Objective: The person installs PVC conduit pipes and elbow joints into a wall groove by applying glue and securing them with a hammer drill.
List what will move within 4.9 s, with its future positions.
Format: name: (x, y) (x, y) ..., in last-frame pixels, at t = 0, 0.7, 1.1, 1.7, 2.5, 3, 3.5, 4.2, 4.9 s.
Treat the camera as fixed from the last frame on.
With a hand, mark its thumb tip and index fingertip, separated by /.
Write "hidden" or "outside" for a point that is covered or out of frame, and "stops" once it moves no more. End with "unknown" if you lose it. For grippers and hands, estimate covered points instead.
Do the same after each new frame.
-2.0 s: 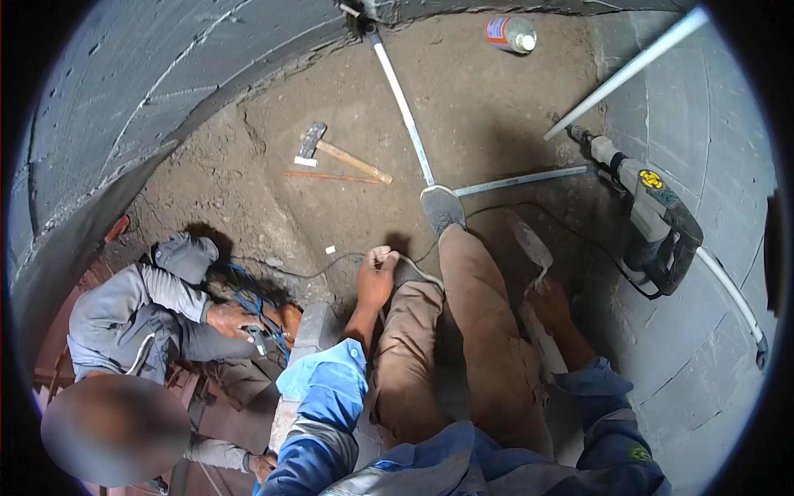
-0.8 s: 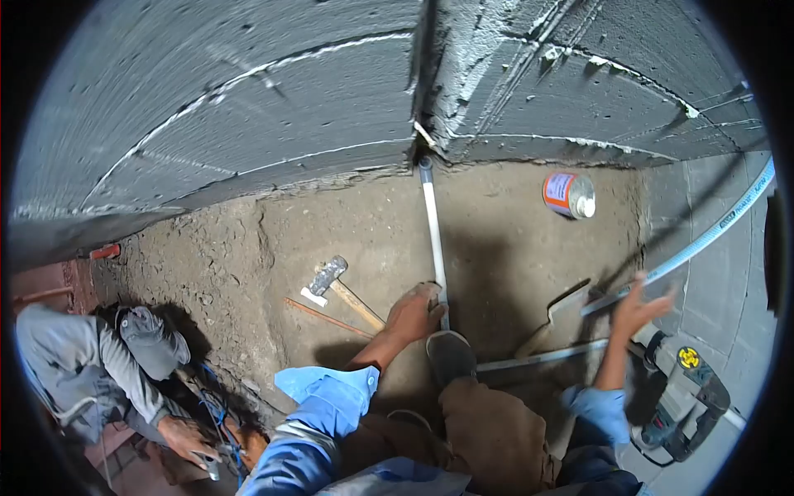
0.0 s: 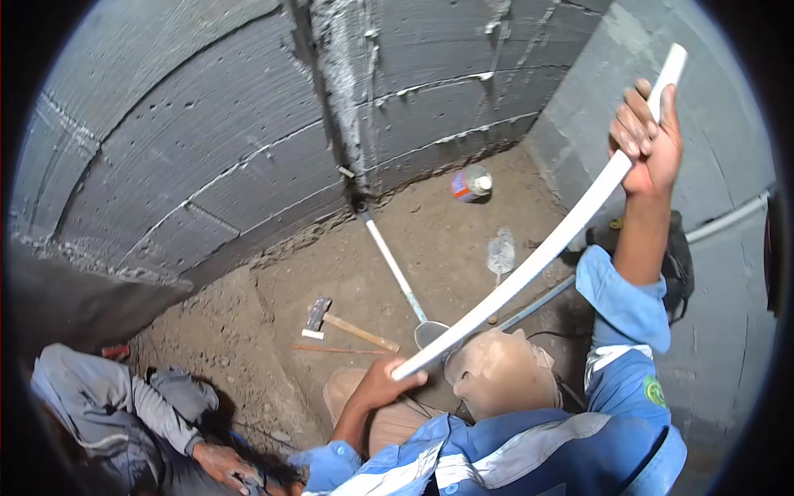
white PVC pipe length: (564, 233) (550, 258) (489, 224) (435, 228) (461, 217) (457, 222) (463, 222) (457, 221) (464, 220)
white glue cap with applicator brush: (484, 184) (484, 184) (484, 184) (480, 180) (508, 186) (485, 186) (511, 190) (502, 182) (510, 188)
left hand: (423, 378)/(413, 373) (393, 380)/(383, 379) (428, 324)/(417, 321) (382, 324)/(378, 326) (413, 302)/(410, 298) (409, 302)/(408, 310) (417, 300)/(417, 306) stops
right hand: (669, 92)/(644, 89) (675, 81)/(666, 95) (555, 104)/(551, 105) (475, 185)/(485, 178) (510, 191)/(510, 182) (485, 192)/(488, 178) (511, 193)/(514, 186) (502, 189)/(508, 176) (509, 193)/(517, 181)

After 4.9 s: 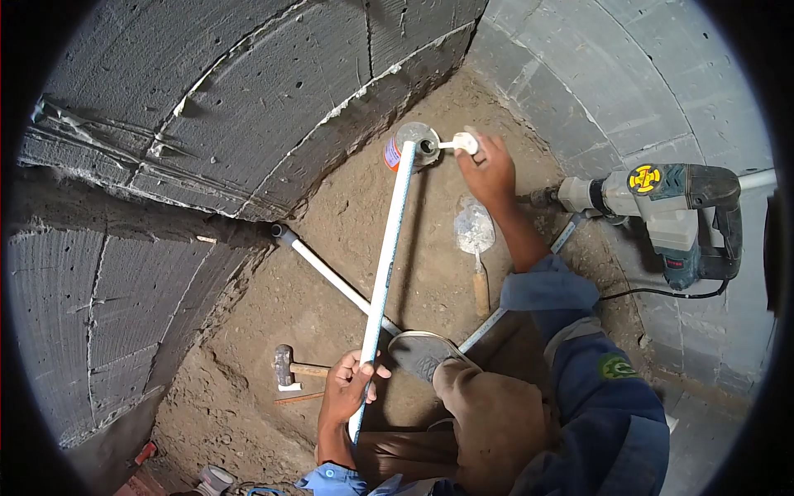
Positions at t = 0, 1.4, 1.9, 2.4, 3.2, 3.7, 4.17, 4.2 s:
white glue cap with applicator brush: (463, 144) (443, 143) (469, 136) (467, 145) (459, 146) (429, 146) (462, 136) (459, 137)
right hand: (462, 153)/(470, 129) (441, 154)/(447, 131) (469, 148)/(475, 126) (465, 152)/(477, 131) (459, 155)/(464, 135) (432, 155)/(438, 132) (462, 149)/(469, 125) (461, 149)/(466, 126)

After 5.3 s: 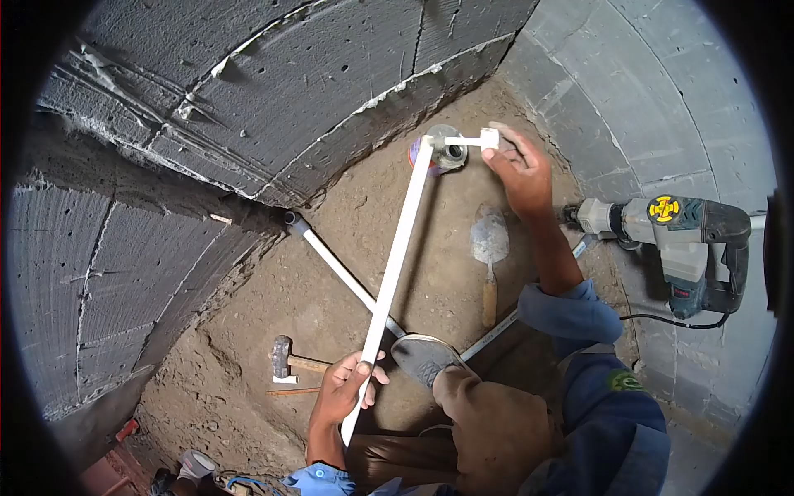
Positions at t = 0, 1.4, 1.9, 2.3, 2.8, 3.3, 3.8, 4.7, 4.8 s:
white PVC pipe length: (390, 283) (394, 283) (389, 286) (387, 283) (389, 282) (384, 284) (384, 282) (366, 285) (362, 297)
white glue cap with applicator brush: (485, 139) (490, 142) (482, 149) (491, 146) (492, 153) (502, 158) (462, 150) (492, 152) (479, 151)
left hand: (366, 363)/(380, 356) (371, 366)/(375, 361) (365, 362)/(378, 359) (366, 363)/(379, 358) (368, 366)/(371, 361) (354, 366)/(373, 362) (355, 359)/(378, 358) (351, 371)/(356, 361) (347, 376)/(352, 364)
right hand: (487, 154)/(490, 128) (491, 153)/(495, 130) (481, 159)/(492, 135) (488, 160)/(497, 131) (493, 160)/(493, 144) (500, 164)/(505, 152) (458, 162)/(470, 139) (490, 160)/(500, 140) (474, 160)/(485, 139)

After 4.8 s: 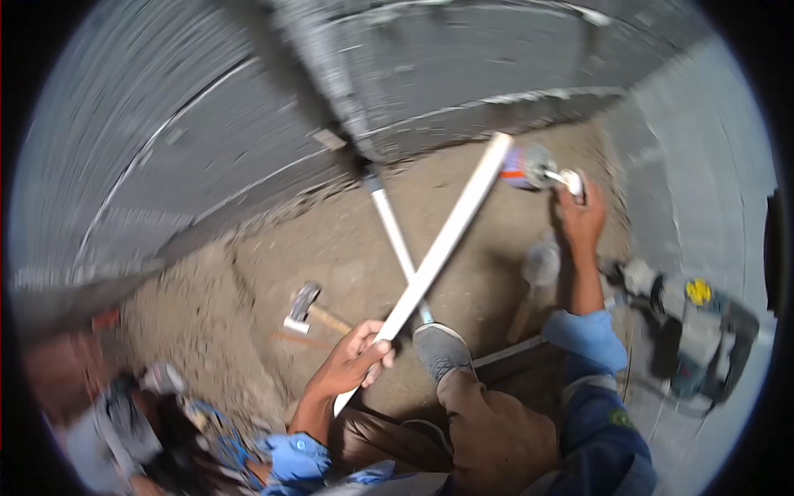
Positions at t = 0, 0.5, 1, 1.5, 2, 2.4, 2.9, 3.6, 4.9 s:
white PVC pipe length: (428, 270) (352, 339) (301, 403) (280, 441) (273, 429) (272, 393) (299, 385) (352, 360) (433, 349)
white glue cap with applicator brush: (569, 181) (545, 170) stops
grey PVC elbow fitting: hidden hidden (364, 442) (364, 442) (290, 412) (257, 333) (288, 276) (385, 243) (519, 268)
left hand: (387, 341)/(391, 331) (348, 409)/(357, 394) (332, 467)/(337, 447) outside/(339, 478) outside/(330, 485) (313, 486)/(315, 477) (323, 479)/(315, 465) (334, 449)/(333, 448) (383, 415)/(370, 421)
right hand: (563, 187)/(577, 173) (528, 178)/(546, 159) (307, 385)/(295, 378) (330, 451)/(326, 452) (298, 418)/(289, 417) (246, 318)/(244, 330) (272, 252)/(281, 268) (362, 249)/(374, 248) (524, 236)/(516, 259)

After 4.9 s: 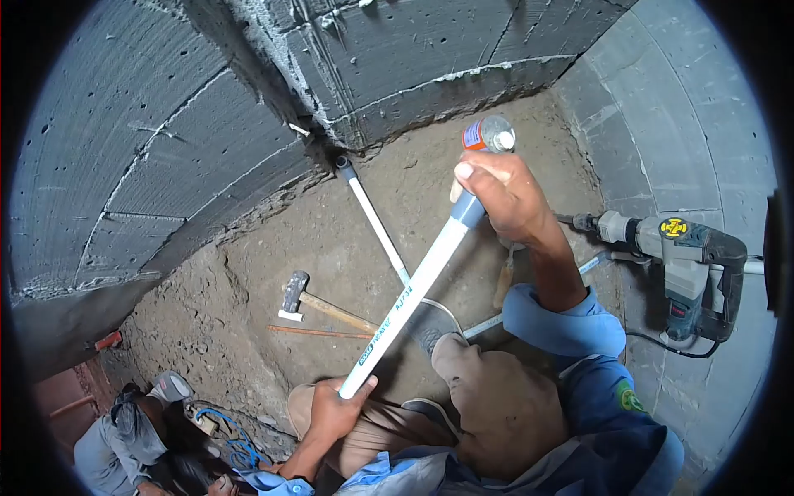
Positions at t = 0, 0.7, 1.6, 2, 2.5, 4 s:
white PVC pipe length: (408, 300) (477, 291) (495, 293) (498, 288) (486, 289) (471, 284)
grey PVC elbow fitting: (469, 206) (522, 185) (519, 171) (516, 168) (501, 168) (488, 150)
left hand: (375, 381)/(365, 391) (446, 394)/(417, 399) (473, 393)/(470, 394) (481, 394)/(479, 397) (478, 384)/(483, 395) (450, 341)/(454, 371)
right hand: (466, 175)/(466, 200) (536, 145)/(515, 177) (525, 138)/(506, 169) (524, 135)/(503, 166) (511, 136)/(491, 167) (489, 119)/(481, 148)

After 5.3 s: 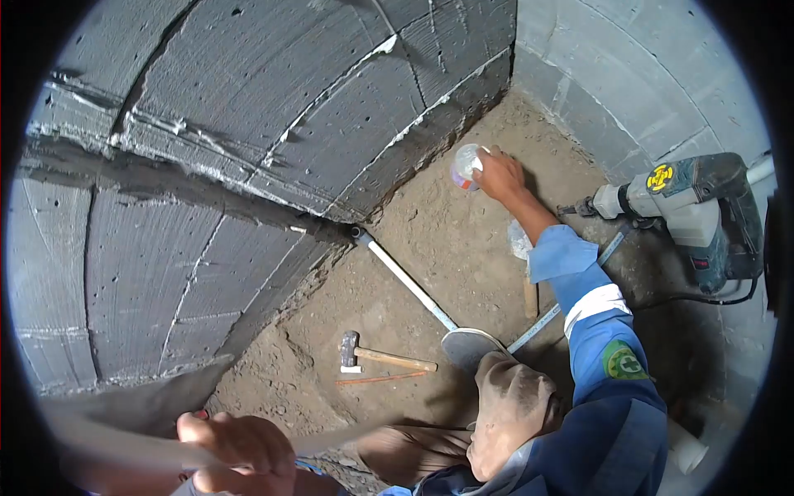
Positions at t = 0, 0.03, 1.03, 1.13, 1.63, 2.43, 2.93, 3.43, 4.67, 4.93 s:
white PVC pipe length: (230, 456) (227, 462) (301, 410) (319, 394) (281, 381) (302, 374) (299, 384) (302, 377) (308, 353) (311, 364)
white glue cap with applicator brush: (479, 161) (480, 162) (480, 165) (480, 165) (489, 159) (465, 205) (483, 165) (451, 244) (483, 166) (480, 168)
grey PVC elbow fitting: hidden hidden hidden hidden hidden (152, 432) (145, 450) (155, 443) (165, 443) (150, 416)
left hand: (201, 478)/(227, 451) (196, 488)/(225, 461) (220, 432)/(244, 428) (238, 421)/(275, 428) (229, 397)/(266, 403) (221, 408)/(247, 403) (221, 414)/(247, 405) (219, 414)/(247, 403) (231, 389)/(252, 380) (240, 385)/(259, 374)
right hand: (477, 173)/(480, 154) (479, 175)/(479, 156) (418, 349)/(422, 330) (420, 338)/(413, 313) (491, 165)/(501, 153) (468, 211)/(467, 203) (480, 173)/(486, 158) (466, 240)/(451, 236) (477, 179)/(488, 154) (467, 192)/(482, 148)

